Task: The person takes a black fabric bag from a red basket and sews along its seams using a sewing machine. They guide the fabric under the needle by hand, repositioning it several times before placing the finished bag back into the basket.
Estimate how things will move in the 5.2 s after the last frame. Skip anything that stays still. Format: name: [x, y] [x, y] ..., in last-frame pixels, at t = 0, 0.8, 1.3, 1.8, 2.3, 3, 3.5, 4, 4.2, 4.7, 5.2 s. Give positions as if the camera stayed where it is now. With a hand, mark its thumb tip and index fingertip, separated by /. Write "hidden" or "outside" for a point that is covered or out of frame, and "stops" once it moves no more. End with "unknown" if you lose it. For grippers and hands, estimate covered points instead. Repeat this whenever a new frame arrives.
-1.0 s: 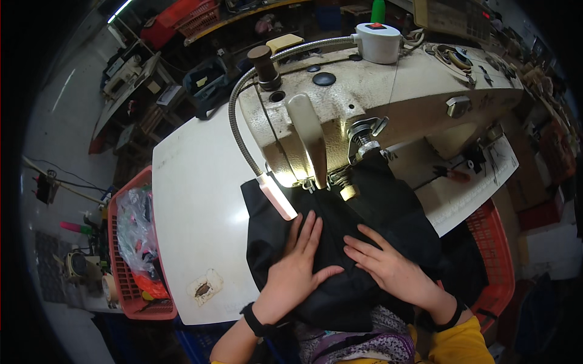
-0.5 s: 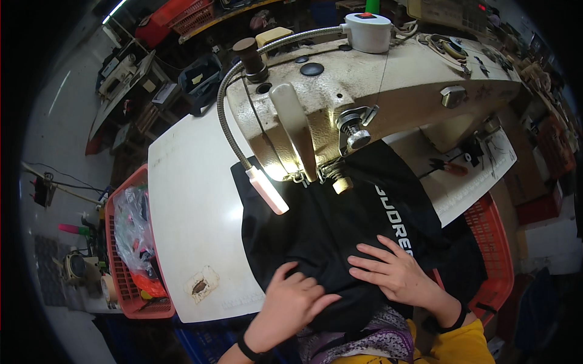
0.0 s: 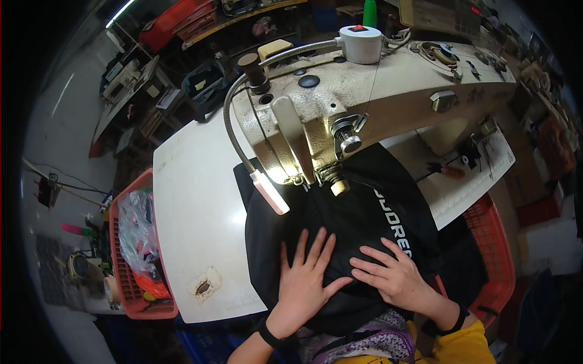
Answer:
black fabric bag: [339, 235] [329, 233] [330, 230] [333, 224] [329, 225] [335, 223] [326, 222] stops
left hand: [348, 281]/[328, 235] [322, 247]/[296, 192] [320, 241]/[305, 206] [347, 268]/[323, 226] [319, 260]/[310, 231] [345, 273]/[324, 229] [330, 261]/[306, 206] [319, 289]/[330, 255] [315, 288]/[323, 258] [332, 272]/[326, 251] [331, 264]/[314, 222]
right hand: [372, 282]/[356, 273] [361, 239]/[340, 231] [363, 232]/[340, 223] [372, 276]/[353, 266] [363, 253]/[344, 243] [374, 280]/[357, 270] [366, 260]/[350, 249] [365, 289]/[360, 275] [364, 285]/[359, 275] [365, 277]/[351, 263] [366, 277]/[347, 266]

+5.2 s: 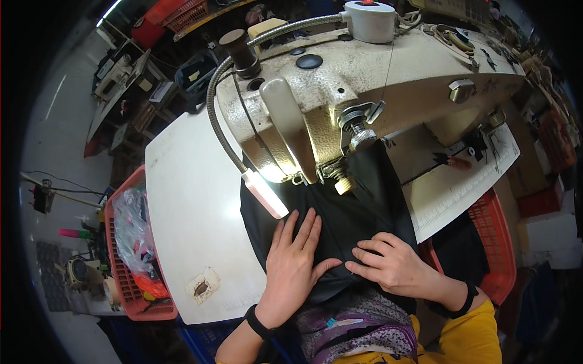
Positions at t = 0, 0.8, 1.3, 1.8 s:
black fabric bag: [330, 220] [304, 207] [296, 205] [250, 198]
left hand: [334, 260]/[315, 216] [307, 212]/[292, 175] [268, 175]/[265, 155] [324, 212]/[321, 206]
right hand: [371, 273]/[351, 262] [343, 219]/[327, 209] [335, 194]/[320, 191] [343, 198]/[334, 192]

